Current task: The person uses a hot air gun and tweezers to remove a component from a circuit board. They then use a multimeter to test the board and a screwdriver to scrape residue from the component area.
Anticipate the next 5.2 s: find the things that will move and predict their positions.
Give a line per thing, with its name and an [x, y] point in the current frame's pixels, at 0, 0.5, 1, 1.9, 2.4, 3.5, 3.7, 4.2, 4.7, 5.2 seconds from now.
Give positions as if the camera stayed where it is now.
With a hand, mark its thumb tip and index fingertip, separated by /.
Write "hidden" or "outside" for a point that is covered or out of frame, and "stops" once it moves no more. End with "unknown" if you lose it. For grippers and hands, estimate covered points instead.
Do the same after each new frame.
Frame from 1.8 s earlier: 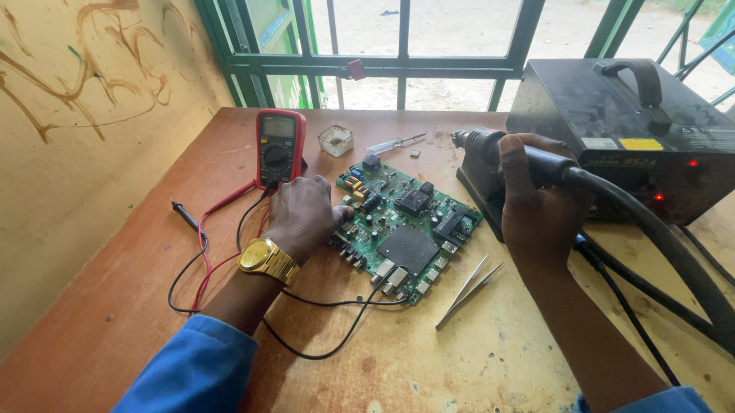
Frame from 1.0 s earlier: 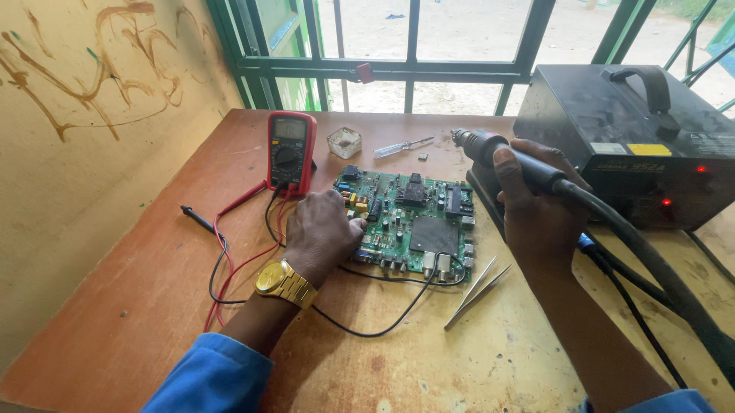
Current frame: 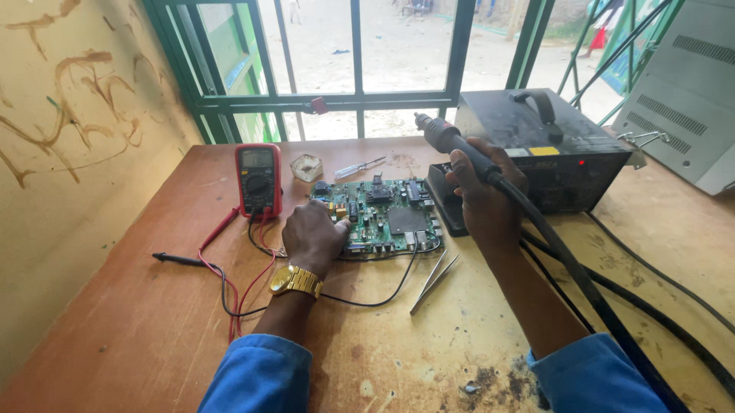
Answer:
black hot air gun: [459, 147] [484, 140] [517, 145] [618, 138] [653, 141] [642, 140] [642, 138] [629, 133] stops
green circuit board: [381, 216] [365, 215] stops
left hand: [343, 220]/[328, 226] [381, 191]/[374, 184] [405, 180]/[397, 171] [421, 182]/[412, 158] [419, 183]/[414, 165] [416, 186]/[412, 165] [401, 187]/[406, 167] [391, 180]/[395, 163] [341, 184]/[344, 172] [301, 176]/[280, 150]
right hand: [454, 155]/[466, 143] [477, 154]/[498, 133] [503, 161]/[527, 134] [610, 155]/[633, 140] [650, 149]/[669, 141] [625, 149]/[632, 154] [618, 156]/[615, 161] [559, 168]/[605, 160] [454, 179]/[461, 160] [357, 189]/[351, 190]

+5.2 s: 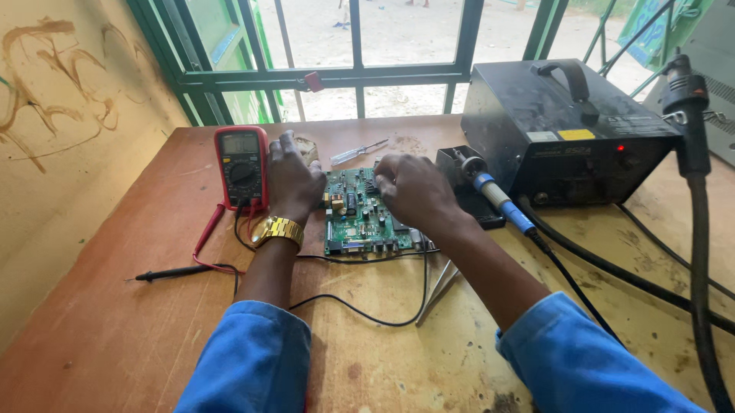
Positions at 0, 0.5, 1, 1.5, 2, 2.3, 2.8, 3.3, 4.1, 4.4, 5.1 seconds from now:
green circuit board: [367, 213] [367, 213] [367, 213] [367, 213] [367, 213] [367, 213] [367, 213] [367, 213] [367, 213] [388, 220] [385, 218]
small whitish flux container: [304, 149] [317, 153] [322, 140] [387, 149] [349, 153] [333, 152] [304, 132] [363, 162] [379, 176] [361, 161] [336, 171]
clear-handled screwdriver: [357, 151] [356, 161] [383, 101] [416, 152] [453, 208] [455, 215] [464, 210] [459, 209] [444, 195] [443, 200] [433, 215]
thin black multimeter lead: [379, 321] [379, 321] [379, 321] [379, 321] [379, 321] [379, 321] [379, 321] [379, 321] [388, 322] [386, 331] [368, 333]
left hand: [316, 164]/[292, 133] [330, 162]/[295, 142] [325, 145]/[305, 136] [385, 152]/[365, 138] [348, 159]/[310, 131] [329, 156]/[293, 134] [299, 140]/[257, 116] [360, 165]/[329, 129] [370, 176]/[346, 140] [354, 160]/[327, 128] [323, 164]/[292, 153]
right hand: [380, 182]/[372, 181] [371, 161]/[353, 159] [389, 111]/[390, 107] [454, 185]/[458, 179] [454, 223]/[466, 227] [469, 253]/[475, 236] [473, 247]/[480, 232] [466, 249]/[472, 234] [452, 237]/[458, 229] [437, 241]/[446, 231] [447, 269]/[435, 219]

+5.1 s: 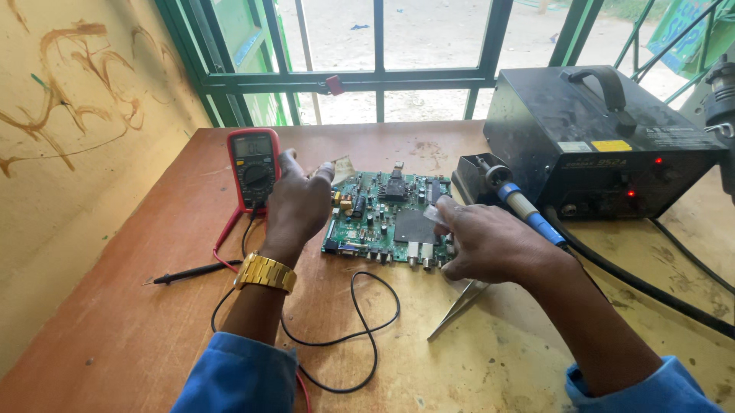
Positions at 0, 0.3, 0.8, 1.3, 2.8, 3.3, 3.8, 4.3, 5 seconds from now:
green circuit board: [386, 218] [382, 218] [398, 202] stops
small whitish flux container: [336, 171] [347, 202] [368, 190] [363, 183] [372, 205] [374, 201] [359, 196] stops
clear-handled screwdriver: [434, 215] [421, 221] [375, 229] hidden [394, 237] [374, 237] [400, 223] [410, 255] [411, 261]
left hand: [324, 165]/[293, 154] [339, 192]/[308, 176] [357, 187]/[329, 173] [350, 179]/[326, 165] [361, 234]/[370, 201] [364, 231]/[368, 195] [360, 225]/[351, 183] [362, 222]/[349, 180] [363, 224]/[352, 187]
right hand: [448, 269]/[436, 219] [430, 273]/[437, 247] [354, 269]/[385, 250] [432, 232]/[453, 216] [391, 237]/[399, 239] [378, 237]/[388, 252] [404, 211]/[399, 231] [421, 251]/[429, 270] [407, 270]/[423, 268]

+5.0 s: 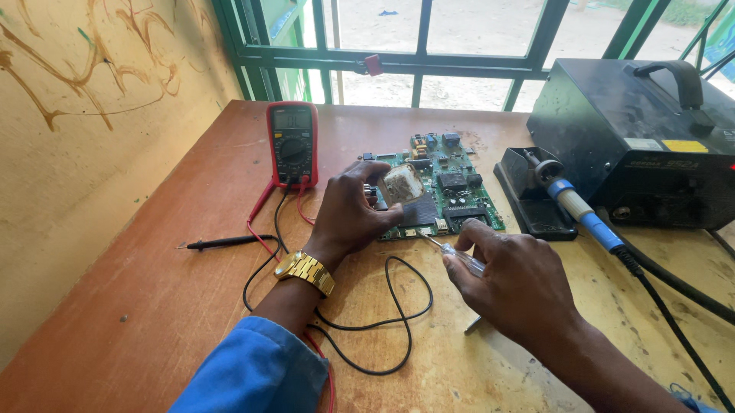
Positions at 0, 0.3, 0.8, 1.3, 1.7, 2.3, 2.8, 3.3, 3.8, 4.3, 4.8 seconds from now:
small whitish flux container: [401, 185] [400, 185] [402, 187] [403, 188] [402, 187] [404, 190] [411, 191] [427, 199] [433, 195] [426, 184] [437, 192]
clear-handled screwdriver: [450, 250] [438, 258] [436, 256] [431, 268] [431, 262] [439, 262] [478, 218] [458, 230] [436, 238] [447, 226] [435, 232]
left hand: [401, 208]/[393, 169] [402, 208]/[392, 170] [407, 209]/[394, 175] [407, 209]/[395, 177] [409, 209]/[394, 177] [410, 210]/[395, 177] [412, 215]/[406, 177] [412, 221]/[432, 185] [419, 219]/[433, 181] [420, 212]/[421, 171] [434, 224]/[429, 178]
right hand: [446, 258]/[463, 258] [439, 269]/[447, 265] [441, 258]/[456, 262] [430, 296]/[422, 270] [422, 291]/[427, 267] [435, 274]/[458, 281] [484, 231]/[493, 240] [460, 243]/[459, 236] [437, 248]/[429, 246] [455, 225]/[432, 235] [446, 229]/[423, 237]

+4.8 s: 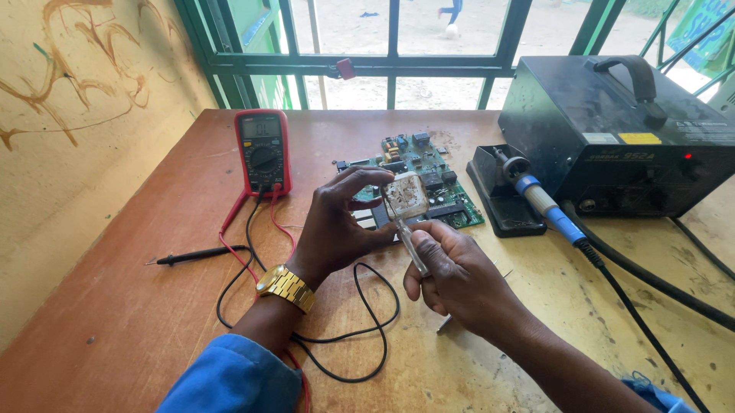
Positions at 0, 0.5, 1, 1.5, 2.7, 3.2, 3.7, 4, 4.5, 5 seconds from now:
small whitish flux container: [404, 195] [394, 194] [397, 193] [396, 190] [383, 188] stops
clear-handled screwdriver: [405, 235] [409, 227] [406, 227] [414, 228] [449, 256] [451, 252] [447, 251] [445, 244] [453, 239] [444, 265]
left hand: [404, 227]/[396, 182] [399, 221]/[387, 174] [397, 219]/[391, 171] [385, 215]/[395, 174] [380, 215]/[379, 177] [380, 219]/[380, 180] [378, 220]/[380, 181] [377, 218]/[380, 181] [378, 219]/[381, 179] [389, 217]/[379, 178]
right hand: [415, 232]/[395, 240] [423, 224]/[401, 226] [419, 224]/[400, 226] [426, 227]/[411, 233] [451, 269]/[444, 250] [456, 264]/[443, 241] [453, 266]/[441, 243] [448, 255]/[439, 236] [453, 244]/[449, 234] [444, 281]/[441, 265]

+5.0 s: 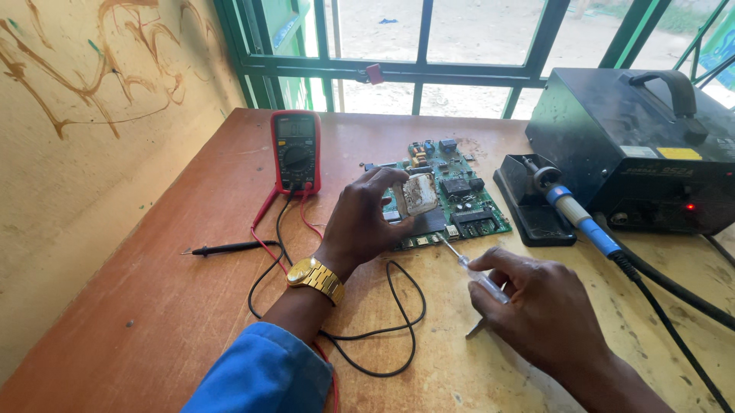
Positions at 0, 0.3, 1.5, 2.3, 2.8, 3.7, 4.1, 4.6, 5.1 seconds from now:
small whitish flux container: [416, 194] [415, 193] [361, 173] stops
clear-handled screwdriver: [472, 270] [468, 272] [493, 214] [496, 228] stops
metal tweezers: [479, 325] [479, 325] [479, 325] [528, 302] [518, 236] [499, 198] [511, 176] [500, 185] [476, 173]
left hand: [419, 220]/[411, 181] [415, 219]/[407, 181] [370, 190]/[344, 168] [514, 321]/[498, 300] [481, 245]/[473, 243] [482, 188]/[478, 191] [494, 177]/[500, 169] [487, 189]/[493, 178] [457, 171]/[459, 164]
right hand: [473, 285]/[469, 270] [472, 288]/[469, 280] [490, 225]/[502, 212] [606, 158]/[594, 181] [610, 159]/[602, 173] outside outside outside outside

